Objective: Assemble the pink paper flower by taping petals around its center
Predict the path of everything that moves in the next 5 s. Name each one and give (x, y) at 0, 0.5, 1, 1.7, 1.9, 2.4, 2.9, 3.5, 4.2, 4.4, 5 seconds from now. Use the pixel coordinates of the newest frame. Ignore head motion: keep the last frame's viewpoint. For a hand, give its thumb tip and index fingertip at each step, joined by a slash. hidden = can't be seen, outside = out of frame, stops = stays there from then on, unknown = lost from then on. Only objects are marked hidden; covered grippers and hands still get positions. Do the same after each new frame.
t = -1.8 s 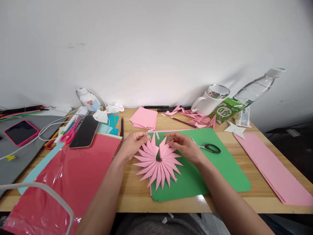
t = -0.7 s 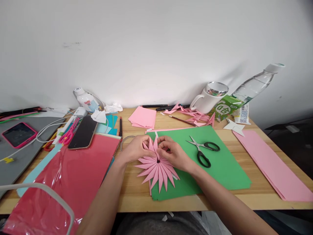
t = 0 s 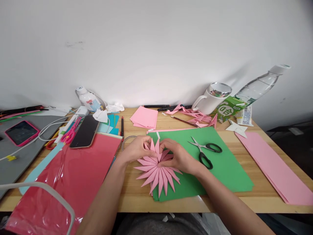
pink paper flower: (158, 165) (158, 163) (159, 164) (159, 166) (159, 166) (160, 167) (161, 168) (162, 167) (162, 171) stops
left hand: (159, 155)/(151, 150) (158, 154)/(151, 149) (159, 156)/(150, 150) (158, 156)/(155, 147) (158, 155)/(154, 148) (160, 158)/(155, 149) (162, 159)/(156, 151) (161, 159)/(157, 150) (162, 161)/(158, 154) stops
right hand: (157, 165)/(161, 155) (161, 157)/(159, 158) (163, 153)/(162, 156) (161, 151)/(156, 150) (160, 151)/(156, 150) (159, 151)/(158, 150) (160, 152)/(159, 150) (160, 150)/(162, 150) (161, 156)/(163, 153) (161, 155)/(164, 152) (161, 156)/(167, 151)

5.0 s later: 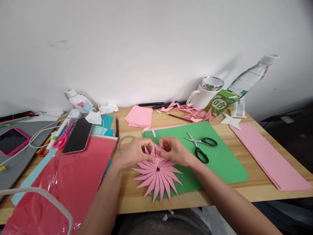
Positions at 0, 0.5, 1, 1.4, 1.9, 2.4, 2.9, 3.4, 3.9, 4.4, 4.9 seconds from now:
pink paper flower: (158, 170) (158, 171) (158, 171) (157, 170) (156, 168) (154, 159) (155, 161) (153, 158) (150, 163) (151, 167) (149, 168)
folded pink paper petal: hidden (158, 150) (159, 148) (160, 148) (161, 143) (162, 121) stops
left hand: (158, 161)/(152, 155) (157, 161)/(151, 155) (157, 161)/(151, 155) (156, 161)/(151, 154) (156, 159)/(150, 151) (150, 144)/(145, 144) (152, 151)/(147, 146) (148, 144)/(144, 143) (148, 143)/(146, 144) (148, 144)/(147, 142) (148, 159)/(148, 146)
right hand: (157, 155)/(163, 150) (158, 154)/(163, 149) (158, 152)/(165, 149) (159, 151)/(166, 147) (161, 140)/(167, 141) (159, 149)/(156, 147) (163, 146)/(155, 140) (160, 148)/(154, 136) (154, 160)/(147, 141) (160, 155)/(151, 151) (161, 155)/(159, 154)

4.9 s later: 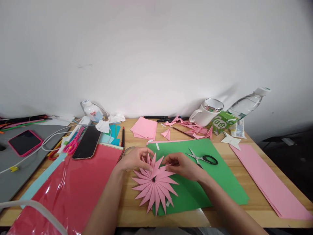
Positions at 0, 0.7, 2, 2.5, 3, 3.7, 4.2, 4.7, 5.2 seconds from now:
pink paper flower: (154, 181) (155, 168) (154, 170) stops
left hand: (153, 171)/(154, 158) (153, 159)/(147, 155) (152, 160)/(147, 155) (152, 159)/(147, 155) (152, 161)/(147, 157) (151, 163)/(147, 158) (151, 163)/(148, 158) (152, 164)/(149, 159) (154, 160)/(151, 153)
right hand: (166, 169)/(163, 167) (165, 153)/(165, 156) (165, 159)/(158, 154) (164, 160)/(158, 155) (163, 162)/(157, 159) (162, 164)/(157, 160) (163, 164)/(159, 162) (161, 164)/(157, 162) (159, 162)/(160, 155)

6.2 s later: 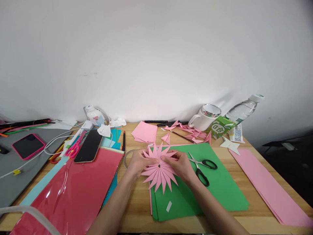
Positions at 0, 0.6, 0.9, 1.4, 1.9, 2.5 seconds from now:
pink paper flower: (159, 166) (156, 166) (158, 163) (155, 164) (157, 158) (161, 156)
left hand: (161, 162)/(155, 157) (158, 160)/(152, 156) (151, 167)/(152, 150) (151, 159)/(149, 149) (153, 157)/(153, 155) (156, 157)/(156, 152)
right hand: (162, 157)/(163, 159) (157, 162)/(156, 161) (160, 159)/(160, 161) (159, 160)/(160, 161) (168, 155)/(165, 150) (167, 155)/(167, 154)

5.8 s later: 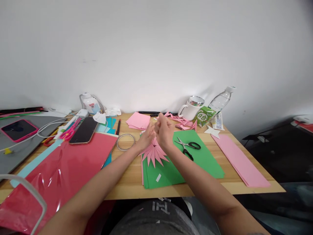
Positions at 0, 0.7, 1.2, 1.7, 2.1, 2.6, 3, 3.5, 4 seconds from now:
pink paper flower: (155, 149) (155, 149) (155, 149) (155, 149) (155, 146) (154, 146) (154, 147) (155, 149) (155, 142)
left hand: (156, 130)/(154, 122) (101, 126)/(92, 118) (98, 126)/(83, 118) (138, 126)/(138, 124) (152, 154)/(154, 137) (153, 151)/(157, 141) (153, 153)/(155, 143) (155, 153)/(160, 145) (153, 149)/(141, 128)
right hand: (158, 117)/(158, 128) (158, 130)/(157, 138) (151, 126)/(153, 134) (147, 128)/(149, 137) (159, 129)/(156, 131) (160, 151)/(154, 143) (164, 145)/(160, 139) (166, 143)/(161, 138) (168, 134)/(168, 129)

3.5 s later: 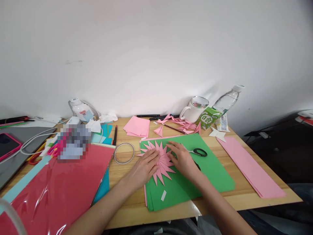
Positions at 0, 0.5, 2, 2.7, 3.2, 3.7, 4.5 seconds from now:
pink paper flower: (158, 159) (158, 154) (144, 142) (152, 152) (152, 162) (151, 168) (151, 168)
left hand: (159, 167)/(164, 156) (156, 163)/(141, 139) (138, 152)/(140, 144) (143, 150)/(143, 149) (147, 157)/(144, 159) (147, 160)/(145, 162) (148, 158)/(144, 164)
right hand: (170, 153)/(164, 146) (173, 145)/(172, 138) (165, 154)/(162, 137) (163, 147)/(163, 141) (162, 149)/(160, 140) (153, 155)/(151, 145) (152, 155)/(155, 157)

